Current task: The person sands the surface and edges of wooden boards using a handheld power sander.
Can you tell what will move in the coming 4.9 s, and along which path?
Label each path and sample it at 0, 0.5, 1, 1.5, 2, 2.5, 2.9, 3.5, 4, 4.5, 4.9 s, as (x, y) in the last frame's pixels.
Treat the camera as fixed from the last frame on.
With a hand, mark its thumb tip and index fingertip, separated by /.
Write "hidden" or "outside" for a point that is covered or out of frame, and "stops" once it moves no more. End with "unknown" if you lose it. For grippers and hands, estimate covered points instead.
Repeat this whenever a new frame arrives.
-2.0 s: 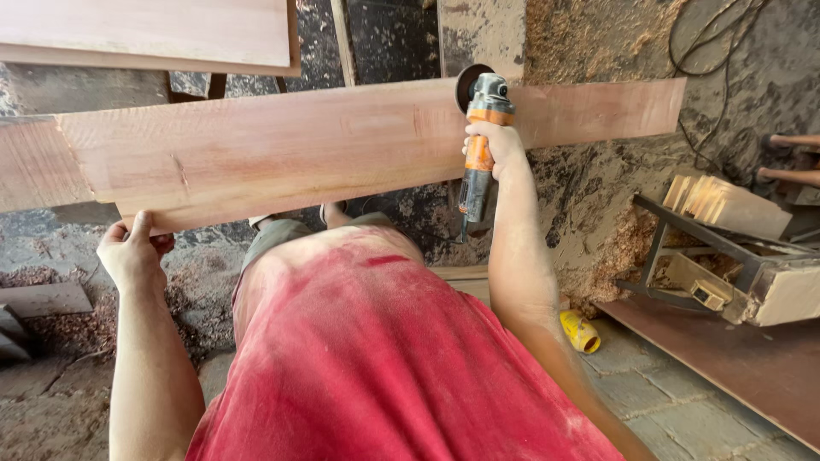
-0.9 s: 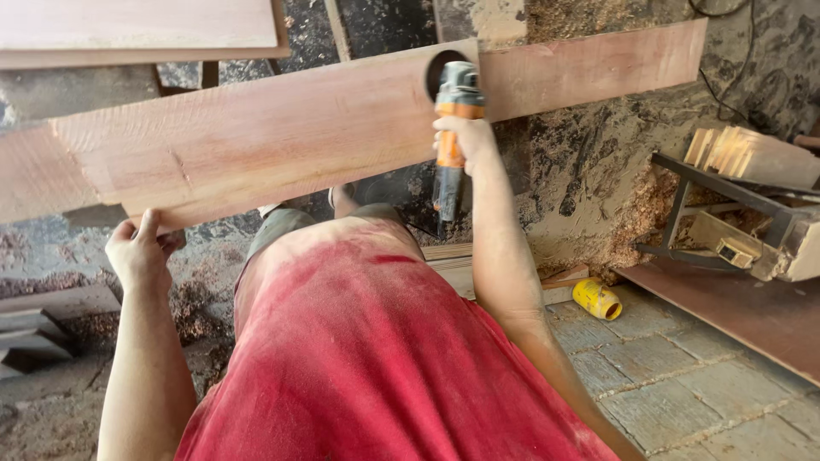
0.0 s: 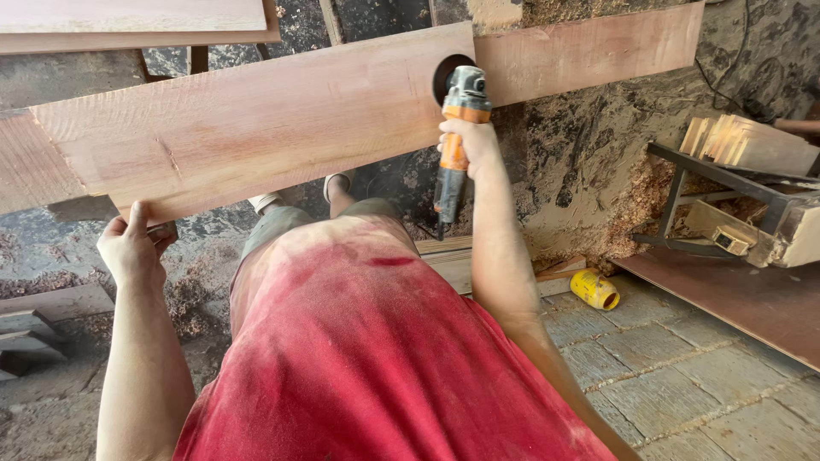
orange and black power sander: (457, 134) (421, 137) (482, 138) (428, 147) (349, 169) (448, 167) (467, 165) (368, 181) (415, 184) (469, 168) (389, 187)
wide wooden board with notched end: (263, 123) (264, 120) (261, 121) (274, 121) (278, 120) (263, 117) (265, 120) (275, 111) (275, 114) (277, 115) (283, 112)
left hand: (138, 202)/(148, 211) (131, 202)/(145, 213) (130, 206)/(144, 219) (139, 200)/(155, 213) (151, 194)/(164, 205) (134, 200)/(150, 207) (135, 203)/(148, 209) (143, 195)/(156, 204) (120, 195)/(142, 208) (127, 199)/(145, 208) (135, 192)/(154, 203)
right hand: (444, 124)/(447, 115) (401, 141)/(404, 129) (468, 131)/(470, 124) (409, 144)/(414, 139) (325, 179)/(332, 164) (430, 170)/(434, 158) (450, 165)/(454, 156) (347, 190)/(352, 177) (395, 195)/(400, 180) (453, 171)/(456, 164) (369, 197)/(373, 181)

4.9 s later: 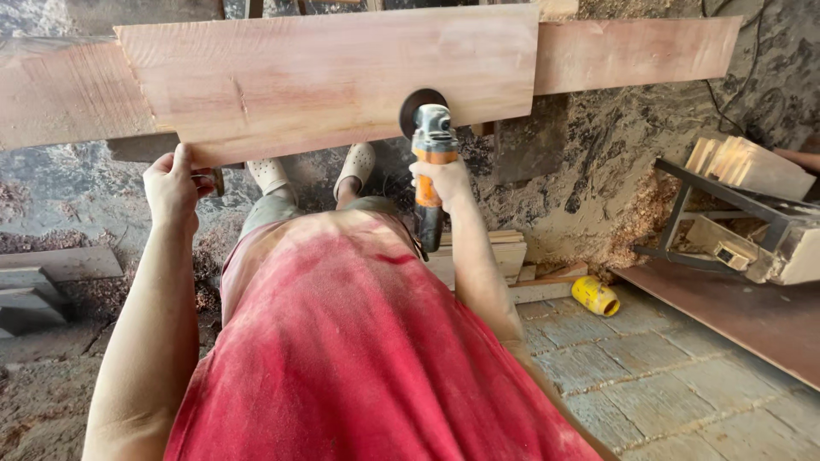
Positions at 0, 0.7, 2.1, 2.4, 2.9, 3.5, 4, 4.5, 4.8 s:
orange and black power sander: (433, 161) (451, 159) (380, 102) (415, 97) (510, 102) (473, 85) (419, 90) (346, 104) (362, 114)
wide wooden board with notched end: (333, 81) (330, 77) (320, 83) (319, 84) (325, 88) (326, 85) (321, 86) (318, 74) (318, 74)
left hand: (183, 146)/(199, 160) (181, 144)/(200, 157) (191, 147)/(204, 163) (188, 150)/(203, 162) (185, 155)/(201, 168) (191, 153)/(207, 164) (191, 151)/(207, 165) (202, 171)/(220, 196) (335, 198)/(332, 202)
right hand: (413, 169)/(417, 154) (431, 170)/(435, 158) (357, 106)/(363, 101) (395, 103)/(398, 94) (498, 97)/(498, 94) (459, 77)/(460, 76) (401, 86)/(405, 83) (323, 112)/(328, 100) (343, 124)/(348, 119)

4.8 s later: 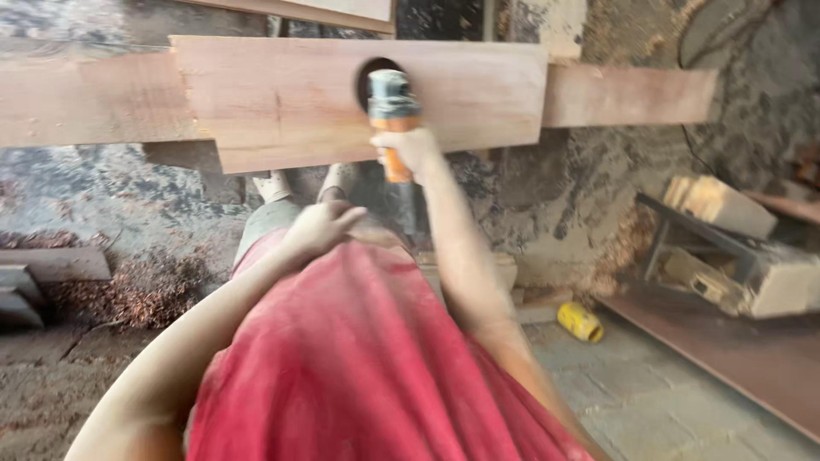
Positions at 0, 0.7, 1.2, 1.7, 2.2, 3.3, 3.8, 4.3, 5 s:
orange and black power sander: (395, 133) (339, 108) (229, 117) (264, 121) (349, 97) (269, 89) (361, 94) (290, 79) (457, 109)
left hand: (359, 212)/(351, 214) (330, 131)/(359, 146) (237, 147)/(278, 161) (261, 150)/(294, 157) (343, 119)/(369, 141) (264, 113)/(308, 125) (355, 110)/(366, 148) (274, 101)/(313, 129) (448, 122)/(448, 157)
right hand: (375, 141)/(380, 136) (311, 117)/(316, 108) (192, 131)/(196, 120) (232, 135)/(236, 124) (323, 108)/(326, 96) (240, 103)/(249, 103) (339, 91)/(344, 92) (256, 82)/(264, 84) (437, 111)/(439, 113)

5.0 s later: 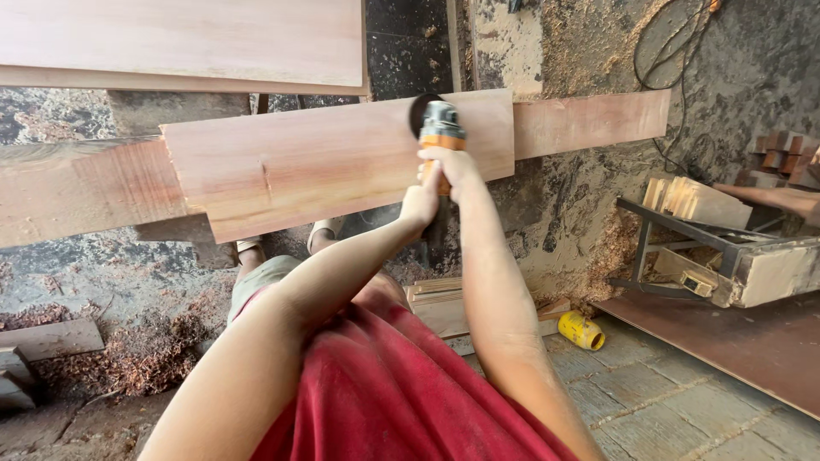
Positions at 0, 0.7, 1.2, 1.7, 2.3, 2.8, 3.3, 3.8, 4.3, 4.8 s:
orange and black power sander: (439, 151) (417, 191) (335, 200) (343, 209) (435, 203) (346, 202) (415, 212) (325, 225) (305, 234) (380, 222)
left hand: (432, 165)/(436, 194) (408, 213)/(409, 210) (338, 224)/(347, 208) (345, 233)/(355, 227) (425, 217)/(430, 217) (341, 229)/(359, 224) (408, 232)/(412, 253) (320, 246)/(338, 250) (298, 258)/(320, 258) (377, 244)/(387, 245)
right hand: (421, 156)/(422, 157) (402, 201)/(408, 194) (329, 225)/(336, 215) (343, 246)/(348, 236) (420, 219)/(424, 207) (332, 229)/(334, 214) (399, 216)/(400, 213) (299, 238)/(304, 226) (277, 255)/(281, 241) (361, 243)/(363, 225)

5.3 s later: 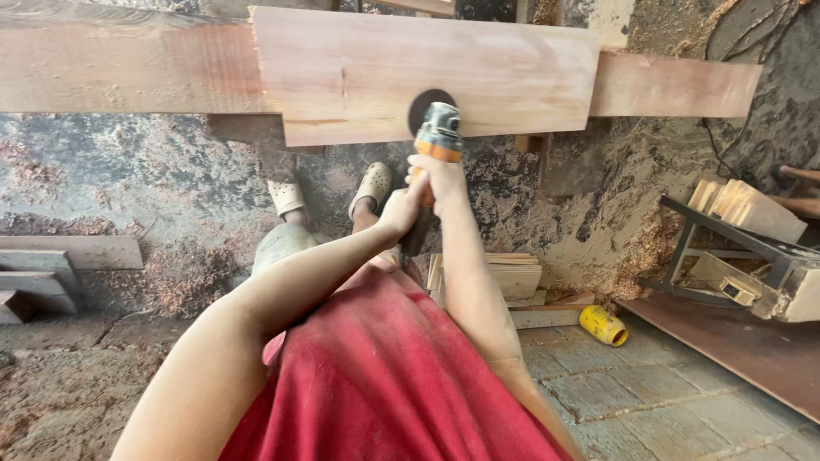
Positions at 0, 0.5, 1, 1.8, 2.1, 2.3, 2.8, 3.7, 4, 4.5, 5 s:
orange and black power sander: (433, 158) (320, 158) (491, 171) (584, 176) (569, 156) (573, 164) (612, 212) (590, 220) (574, 197) (579, 170) (468, 121)
wide wooden board with notched end: (429, 77) (429, 77) (429, 77) (450, 49) (417, 64) (428, 76) (551, 8) (405, 61) (389, 64) (404, 39) (393, 53)
left hand: (423, 176)/(429, 201) (320, 187)/(341, 183) (474, 190)/(479, 206) (483, 57)/(482, 19) (453, 47)/outside (459, 56)/(442, 38) (521, 28)/(504, 13) (429, 120)/(436, 105) (404, 106)/(397, 93) (287, 51)/(197, 10) (264, 92)/(220, 66)
right hand: (414, 159)/(420, 151) (306, 177)/(316, 165) (484, 178)/(485, 169) (581, 166)/(577, 162) (562, 148)/(561, 140) (564, 157)/(563, 149) (607, 203)/(607, 190) (581, 214)/(583, 201) (563, 194)/(561, 184) (569, 166)/(566, 154) (451, 126)/(450, 116)

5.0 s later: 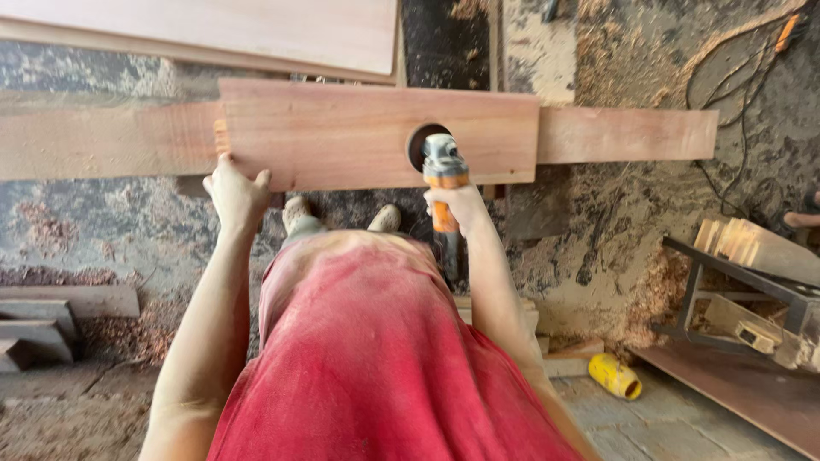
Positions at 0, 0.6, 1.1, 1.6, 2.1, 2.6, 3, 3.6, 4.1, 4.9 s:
orange and black power sander: (446, 190) (373, 175) (533, 177) (540, 153) (433, 147) (289, 132) (382, 134) (553, 153) (487, 143) (330, 118)
wide wooden board with notched end: (378, 134) (392, 134) (385, 143) (385, 144) (394, 134) (390, 133) (389, 141) (384, 155) (385, 149) (363, 125)
left hand: (267, 175)/(231, 157) (251, 189)/(245, 193) (260, 193)/(227, 188) (261, 188)/(247, 187) (273, 187)/(272, 187) (279, 186)/(273, 188) (272, 192)/(265, 198) (258, 200)/(255, 204) (264, 201)/(262, 201) (269, 187)/(266, 187)
right hand: (429, 196)/(430, 185) (359, 188)/(361, 179) (517, 176)/(516, 167) (526, 144)/(525, 138) (416, 146)/(418, 141) (268, 136)/(276, 132) (363, 136)/(367, 129) (542, 140)/(541, 138) (473, 139)/(473, 135) (309, 118)/(315, 111)

